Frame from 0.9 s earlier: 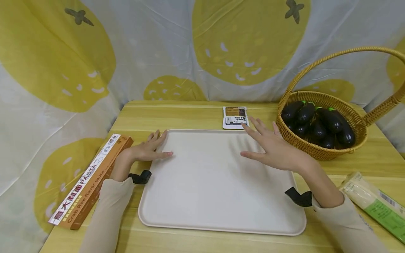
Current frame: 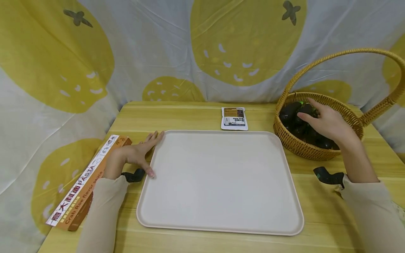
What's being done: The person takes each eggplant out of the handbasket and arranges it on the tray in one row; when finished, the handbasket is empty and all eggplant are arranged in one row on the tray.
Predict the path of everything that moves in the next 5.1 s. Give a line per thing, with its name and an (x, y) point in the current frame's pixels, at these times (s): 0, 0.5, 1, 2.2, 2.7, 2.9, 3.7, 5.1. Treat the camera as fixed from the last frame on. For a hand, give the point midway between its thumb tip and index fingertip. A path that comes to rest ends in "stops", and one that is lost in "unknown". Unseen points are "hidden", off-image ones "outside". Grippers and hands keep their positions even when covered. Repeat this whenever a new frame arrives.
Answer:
dark purple eggplant: (305, 113) (305, 111) (302, 112) (302, 115) (302, 128) (289, 135) (191, 152) (164, 155)
right hand: (300, 104) (303, 104) (300, 106) (298, 110) (299, 125) (286, 134) (182, 153) (154, 154)

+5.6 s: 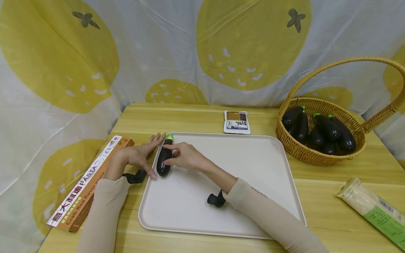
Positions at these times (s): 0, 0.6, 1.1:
right hand: (159, 154) (160, 152) (207, 141)

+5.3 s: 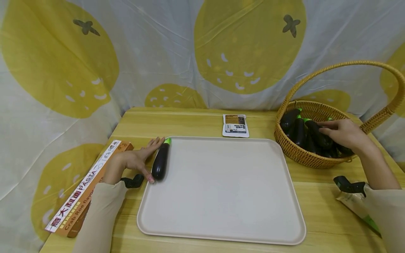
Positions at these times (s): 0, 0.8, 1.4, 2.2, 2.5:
dark purple eggplant: (318, 134) (318, 135) (316, 135) (312, 136) (306, 141)
right hand: (316, 126) (311, 126) (312, 125) (310, 125) (305, 132)

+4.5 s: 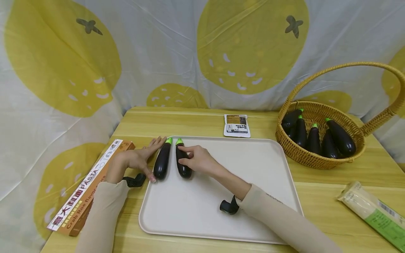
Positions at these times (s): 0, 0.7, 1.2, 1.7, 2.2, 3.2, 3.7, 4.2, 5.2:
right hand: (174, 154) (173, 154) (171, 154) (171, 154) (190, 149) (310, 121) (333, 120) (335, 126) (335, 125)

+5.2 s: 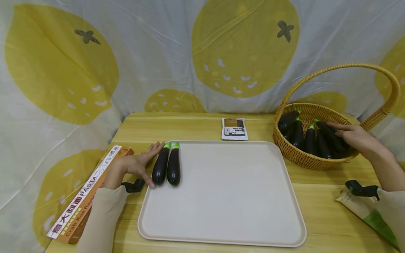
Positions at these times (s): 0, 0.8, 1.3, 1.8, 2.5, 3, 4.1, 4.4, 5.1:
dark purple eggplant: (331, 136) (327, 136) (327, 137) (326, 138) (323, 135) (319, 141) (214, 163) (202, 163) (190, 164)
right hand: (331, 125) (325, 124) (323, 125) (322, 126) (316, 123) (314, 130) (207, 156) (194, 155) (182, 156)

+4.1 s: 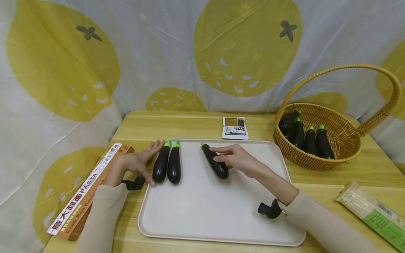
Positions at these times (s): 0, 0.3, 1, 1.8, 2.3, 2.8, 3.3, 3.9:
dark purple eggplant: (215, 162) (203, 161) (191, 163) (189, 164) stops
right hand: (208, 154) (195, 154) (183, 154) (181, 154) (180, 154) (181, 154) (185, 155) (237, 141)

